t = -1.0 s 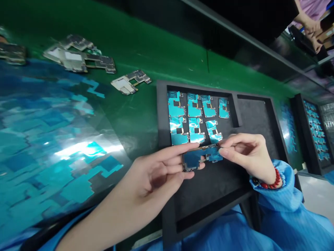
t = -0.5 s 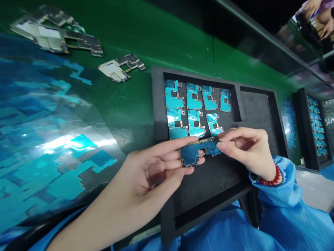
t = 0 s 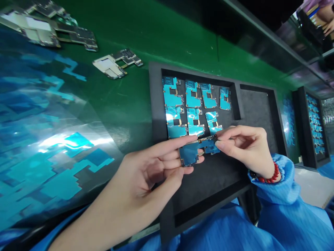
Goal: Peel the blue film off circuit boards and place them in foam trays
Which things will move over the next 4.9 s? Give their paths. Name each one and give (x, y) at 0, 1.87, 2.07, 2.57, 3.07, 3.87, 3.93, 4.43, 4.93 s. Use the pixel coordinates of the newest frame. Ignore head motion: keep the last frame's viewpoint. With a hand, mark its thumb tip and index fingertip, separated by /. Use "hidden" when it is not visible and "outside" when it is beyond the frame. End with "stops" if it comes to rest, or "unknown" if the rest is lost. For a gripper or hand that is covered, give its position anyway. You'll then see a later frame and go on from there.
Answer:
circuit board with blue film: (198, 151) (195, 149) (196, 149) (197, 148) (242, 127) (232, 125) stops
left hand: (192, 165)/(198, 139) (195, 153)/(192, 142) (195, 155)/(190, 143) (194, 156)/(186, 142) (200, 148)/(190, 140) (192, 161)/(198, 159) (190, 160)/(197, 158) (179, 146)/(183, 138) unknown
right hand: (216, 145)/(220, 143) (215, 146)/(217, 145) (214, 145)/(217, 147) (215, 140)/(215, 130) (243, 117)/(237, 114) (193, 65)/(188, 62) (172, 39)/(170, 34) outside (129, 67)/(138, 60)

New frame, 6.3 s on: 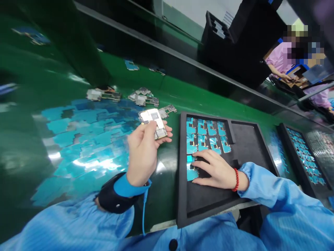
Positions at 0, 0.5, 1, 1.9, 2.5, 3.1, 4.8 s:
circuit board with silver shields: (153, 123) (166, 133) (163, 128) (165, 126) (144, 116) (104, 100) hidden
circuit board with blue film: (157, 70) (157, 70) (172, 101) (203, 168) stops
circuit board with blue film: (131, 66) (131, 66) (131, 66) (131, 66) (131, 66) (131, 66) (205, 166)
left hand: (160, 122)/(167, 125) (172, 130)/(177, 136) (169, 128)/(175, 135) (175, 129)/(175, 133) (163, 125)/(160, 133) (126, 104)/(129, 111) unknown
right hand: (192, 185)/(192, 167) (174, 88)/(174, 84) unknown

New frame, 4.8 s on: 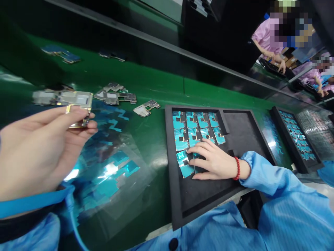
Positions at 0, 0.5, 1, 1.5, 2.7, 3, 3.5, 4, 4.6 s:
circuit board with silver shields: hidden (79, 107) (89, 110) (99, 113) (91, 108) (95, 110) (96, 110) (98, 109) (106, 113)
circuit board with blue film: (198, 162) (198, 163) (212, 160) stops
circuit board with blue film: (113, 56) (113, 56) (113, 56) (129, 58) (223, 156) (221, 154) stops
circuit board with blue film: (67, 56) (67, 56) (67, 56) (67, 56) (67, 56) (67, 56) (110, 62) (188, 179) (197, 197)
right hand: (191, 180)/(190, 165) (190, 179)/(189, 168) (213, 162)/(206, 141) (140, 65)/(143, 61) (226, 169)/(222, 155) (201, 137)/(194, 129) (120, 73)/(123, 65) (193, 180)/(198, 176) (193, 202)/(198, 190)

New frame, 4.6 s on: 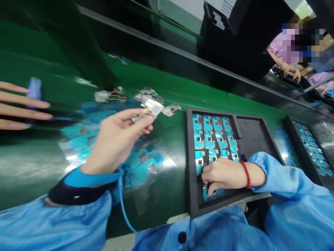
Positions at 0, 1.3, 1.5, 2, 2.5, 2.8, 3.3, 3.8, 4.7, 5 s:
circuit board with silver shields: (148, 111) (127, 110) (125, 110) (206, 147) (192, 144) (182, 138) (189, 151) (204, 153) (204, 155) (203, 156)
blue film piece: hidden (134, 172) (157, 179) (224, 151) (216, 148) (218, 146) (211, 151) (204, 154) (203, 155) (203, 156)
left hand: (155, 120)/(150, 112) (134, 112)/(130, 112) (133, 111)/(131, 108) (207, 150)/(200, 139) (195, 144)/(188, 137) (191, 132)/(187, 135) (198, 155)/(194, 142) (203, 157)/(203, 145) (202, 160)/(204, 149) (201, 165)/(204, 150)
right hand: (206, 195)/(210, 185) (139, 159)/(139, 155) (176, 161)/(162, 157) (231, 150)/(229, 153) (229, 144)/(232, 145) (229, 145)/(230, 148) (227, 147)/(228, 149) (216, 151)/(218, 152) (214, 152)/(216, 151) (214, 151)/(215, 152)

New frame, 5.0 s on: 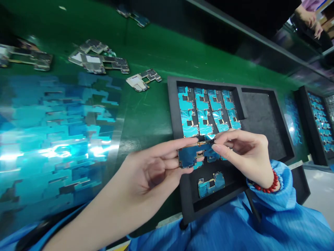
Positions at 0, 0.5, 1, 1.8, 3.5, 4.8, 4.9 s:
circuit board with silver shields: (197, 153) (197, 153) (197, 153) (196, 152) (238, 173) (234, 175) (234, 175)
circuit board with blue film: (133, 16) (133, 16) (133, 16) (133, 16) (133, 16) (213, 22) (226, 32)
blue film piece: (196, 154) (196, 154) (196, 153) (195, 152) (237, 173) (234, 175) (234, 175)
left hand: (194, 169)/(198, 142) (195, 166)/(197, 145) (196, 162)/(195, 142) (197, 160)/(193, 148) (185, 152)/(181, 141) (175, 140)/(174, 140) (172, 138)/(173, 140)
right hand: (213, 147)/(215, 147) (212, 147)/(214, 147) (211, 147)/(214, 148) (212, 146)/(214, 153) (244, 170)/(241, 167) (216, 35)/(219, 28) (230, 41)/(230, 35)

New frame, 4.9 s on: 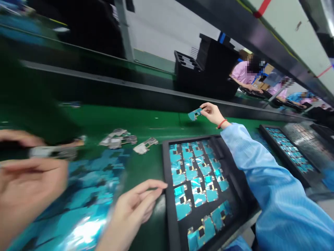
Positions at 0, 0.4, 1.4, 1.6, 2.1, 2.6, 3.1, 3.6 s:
circuit board with blue film: (195, 114) (227, 148) (217, 145) stops
clear sheet of blue film pieces: (81, 206) (81, 206) (81, 206) (81, 206) outside outside outside outside
left hand: (164, 187)/(165, 190) (162, 193)/(162, 193) outside/(162, 243) outside/(102, 246) outside outside (55, 223)/(37, 242) (140, 212)/(143, 215)
right hand: (201, 114)/(200, 111) (225, 142)/(227, 142) (207, 159)/(202, 155) (145, 201)/(135, 181) (121, 225)/(113, 211) (110, 236)/(91, 239) outside (147, 227)/(127, 215)

